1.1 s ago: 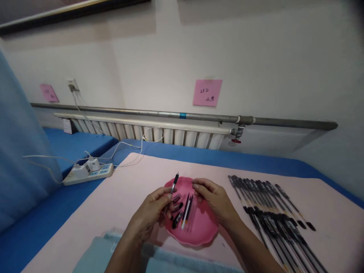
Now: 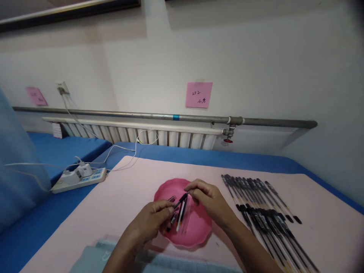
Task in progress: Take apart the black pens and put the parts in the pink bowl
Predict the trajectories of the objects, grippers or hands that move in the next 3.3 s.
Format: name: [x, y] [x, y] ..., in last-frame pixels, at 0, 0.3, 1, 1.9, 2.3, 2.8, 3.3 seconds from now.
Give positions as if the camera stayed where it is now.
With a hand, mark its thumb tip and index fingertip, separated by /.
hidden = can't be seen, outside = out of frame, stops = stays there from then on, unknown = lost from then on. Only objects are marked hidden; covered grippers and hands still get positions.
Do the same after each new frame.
clear pen with black grip: [177, 203] [177, 204] [178, 204] [175, 194] [157, 192] [157, 193] [160, 193]
small metal pen tip: [188, 193] [189, 193] [189, 192] [179, 175] [147, 172] [146, 172] [149, 171]
left hand: [178, 205]/[178, 212] [179, 207]/[179, 211] [181, 206]/[177, 215] [177, 196]/[179, 198] [158, 187]/[159, 189] [158, 186]/[157, 190] [160, 187]/[161, 187]
right hand: [192, 191]/[186, 190] [193, 192]/[191, 191] [190, 191]/[189, 188] [186, 182]/[183, 182] [170, 205]/[166, 200] [168, 206]/[163, 205] [169, 206]/[164, 207]

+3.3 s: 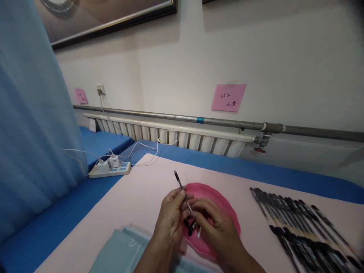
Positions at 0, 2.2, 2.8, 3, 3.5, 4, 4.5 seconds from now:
clear pen with black grip: [185, 195] [163, 176] outside outside outside hidden outside
small metal pen tip: [175, 171] [155, 162] outside outside outside outside outside
black ink refill: hidden [197, 188] outside outside outside outside hidden
left hand: [184, 189]/[185, 189] [169, 177]/[169, 180] outside unknown
right hand: [194, 210]/[189, 210] [207, 208]/[207, 221] outside outside outside unknown

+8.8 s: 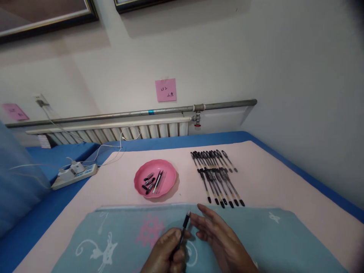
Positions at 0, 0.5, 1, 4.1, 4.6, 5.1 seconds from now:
clear pen with black grip: [182, 235] [185, 237] [187, 238] hidden hidden [193, 232]
small metal pen tip: [189, 214] [193, 216] [197, 219] hidden hidden hidden
clear and black pen cap: hidden hidden hidden [172, 208] [170, 216] [182, 219]
left hand: [178, 227]/[186, 235] [182, 231]/[189, 242] [184, 229]/[191, 242] [173, 208]/[176, 207] [177, 219]/[179, 219] [186, 221]/[187, 217]
right hand: [209, 216]/[198, 205] [212, 215]/[196, 202] [217, 222]/[202, 208] unknown

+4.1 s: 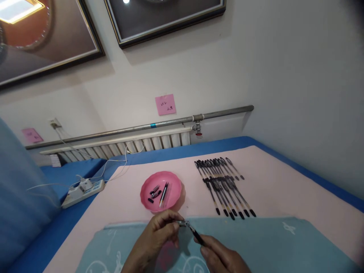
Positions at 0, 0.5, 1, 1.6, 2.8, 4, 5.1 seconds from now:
clear pen with black grip: hidden hidden [202, 248] [253, 194] [222, 207] [244, 188] [244, 188]
clear and black pen cap: [179, 222] [178, 231] [189, 234] [242, 186] [209, 198] [241, 184] hidden
left hand: [179, 222]/[182, 220] [184, 234]/[186, 233] [193, 235]/[194, 231] [195, 232]/[199, 228] [209, 188]/[210, 202] [207, 196]/[209, 201] [164, 192]/[163, 193]

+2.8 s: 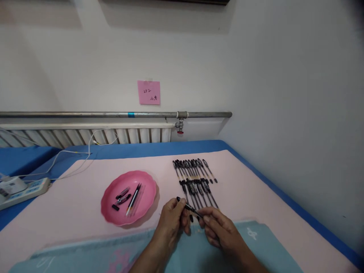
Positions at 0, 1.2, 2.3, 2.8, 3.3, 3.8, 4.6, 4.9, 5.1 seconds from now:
clear pen with black grip: [195, 212] [215, 191] stops
clear and black pen cap: [184, 203] [215, 189] hidden hidden hidden hidden hidden hidden hidden
second black ink refill: hidden [133, 194] [133, 194] [133, 194] [122, 181] [112, 179] [91, 178] stops
clear pen barrel: hidden hidden hidden hidden hidden [136, 199] [116, 190] stops
left hand: [187, 196]/[186, 210] [183, 204]/[184, 207] [134, 196]/[132, 198] [131, 196]/[134, 194] [126, 187]/[123, 191] [118, 182]/[116, 181] [97, 179]/[93, 178] stops
right hand: [202, 215]/[198, 213] [228, 200]/[224, 197] [164, 214]/[160, 210] [141, 192]/[138, 196] [141, 193]/[137, 192] [146, 194]/[140, 190] [130, 197]/[122, 201] stops

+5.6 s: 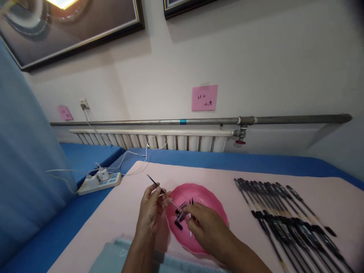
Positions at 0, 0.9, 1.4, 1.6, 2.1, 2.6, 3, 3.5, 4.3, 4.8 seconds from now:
second black ink refill: [158, 186] [178, 188] [168, 194] [169, 195] [169, 192] [168, 188] [188, 193] [203, 200] hidden hidden
clear pen barrel: [176, 206] [185, 202] [173, 204] [176, 203] [175, 202] [173, 200] [190, 211] [202, 216] [189, 213] [167, 204]
black rubber pen grip: [179, 225] [179, 225] [179, 225] [180, 224] [182, 220] [184, 217] [207, 183] [205, 184] [192, 196] [169, 186]
left hand: [162, 186]/[158, 184] [180, 192]/[177, 190] [169, 190]/[169, 191] [166, 190]/[168, 190] [166, 189]/[168, 187] [171, 190]/[170, 185] [192, 200]/[193, 194] [207, 212]/[207, 205] [191, 197]/[193, 213] [171, 188]/[172, 189]
right hand: [190, 219]/[183, 219] [190, 211]/[184, 211] [189, 209]/[183, 213] [180, 224]/[170, 222] [180, 226]/[168, 221] [184, 217]/[179, 215] [209, 181]/[208, 178] [205, 185]/[205, 180] [192, 199]/[193, 204] [201, 198]/[196, 201]

